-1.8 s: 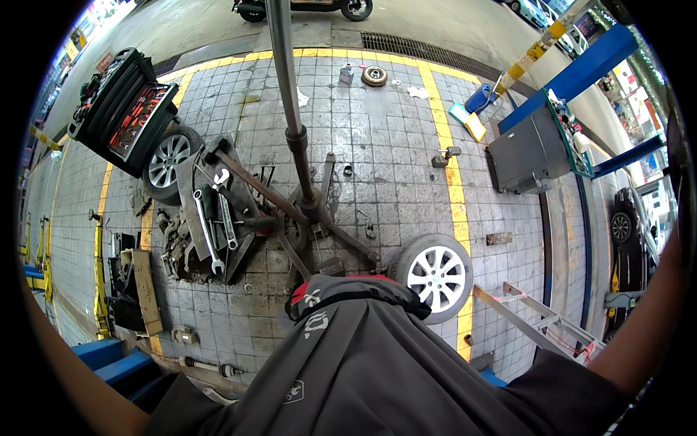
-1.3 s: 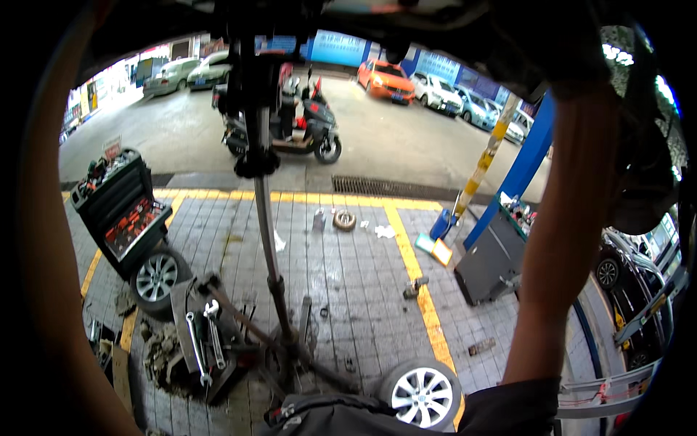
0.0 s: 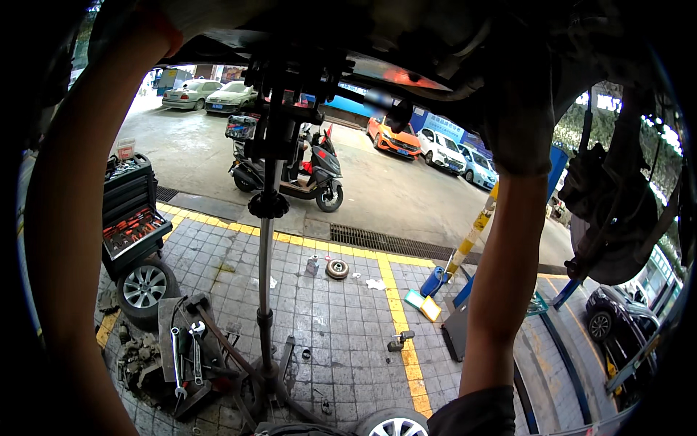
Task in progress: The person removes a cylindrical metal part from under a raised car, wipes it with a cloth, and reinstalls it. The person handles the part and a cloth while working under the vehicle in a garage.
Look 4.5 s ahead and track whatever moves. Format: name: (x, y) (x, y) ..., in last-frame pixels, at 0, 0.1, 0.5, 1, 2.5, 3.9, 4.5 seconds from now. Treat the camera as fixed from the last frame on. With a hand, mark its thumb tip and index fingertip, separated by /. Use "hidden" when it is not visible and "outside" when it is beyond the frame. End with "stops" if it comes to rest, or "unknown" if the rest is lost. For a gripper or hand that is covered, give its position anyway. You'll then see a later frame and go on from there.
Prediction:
right hand: (487, 51)/(493, 24) (492, 49)/(496, 23) (480, 51)/(503, 20) (484, 58)/(500, 29) (487, 60)/(505, 33) (491, 59)/(506, 30) (487, 61)/(497, 30)

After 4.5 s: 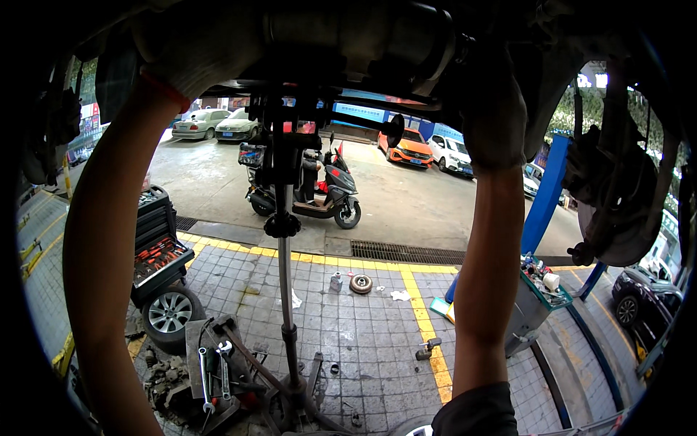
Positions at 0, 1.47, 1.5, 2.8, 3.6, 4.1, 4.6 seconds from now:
left hand: (277, 22)/outside (273, 18)/outside (273, 17)/outside (277, 18)/outside (395, 79)/(420, 26) (431, 91)/(451, 10) (394, 48)/(455, 9)
right hand: (462, 67)/(467, 35) (458, 71)/(449, 37) (458, 71)/(457, 33) (458, 73)/(454, 41) (466, 56)/(458, 33) (483, 57)/(471, 39) (450, 103)/(456, 91)

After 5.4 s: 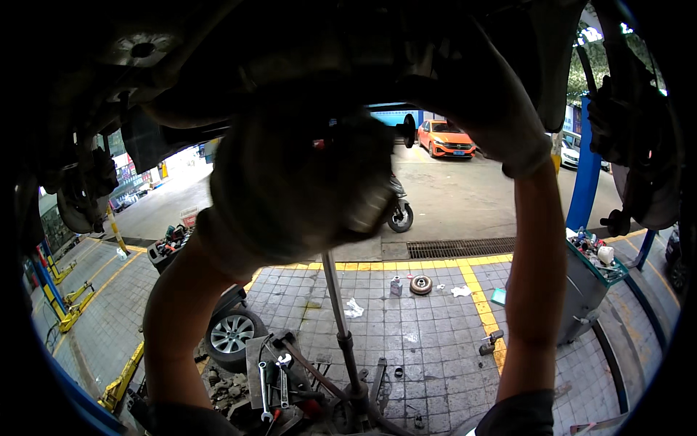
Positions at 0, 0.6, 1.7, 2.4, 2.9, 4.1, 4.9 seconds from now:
cylindrical metal bushing with rubber core: hidden hidden (471, 80) (418, 317) (385, 356) (343, 393) (388, 364)
left hand: (371, 183)/(390, 108) (256, 99)/(200, 49) (252, 96)/(174, 58) (309, 330)/(284, 299) (368, 386)/(356, 350) (330, 392)/(339, 376) (314, 357)/(352, 353)
right hand: (415, 85)/(425, 9) (364, 82)/outside (457, 124)/(477, 54) (409, 339)/(432, 280) (383, 369)/(382, 341) (361, 416)/(362, 381) (397, 380)/(385, 344)

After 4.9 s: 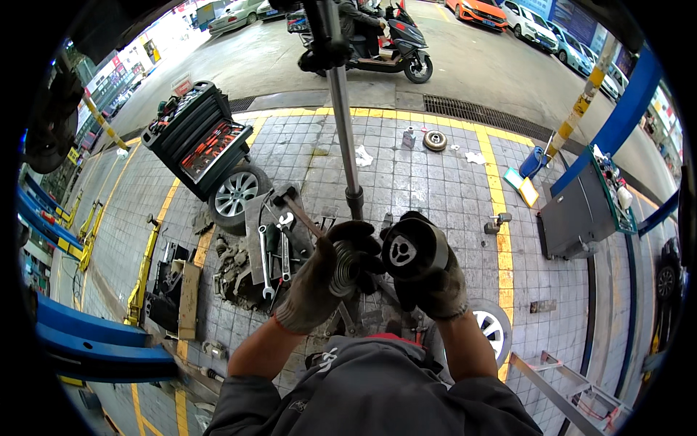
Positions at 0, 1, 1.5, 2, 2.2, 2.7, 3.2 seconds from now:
cylindrical metal bushing with rubber core: (413, 249) (603, 42) hidden hidden hidden hidden hidden
right hand: (426, 278)/(410, 216) (613, 90)/(599, 19) unknown

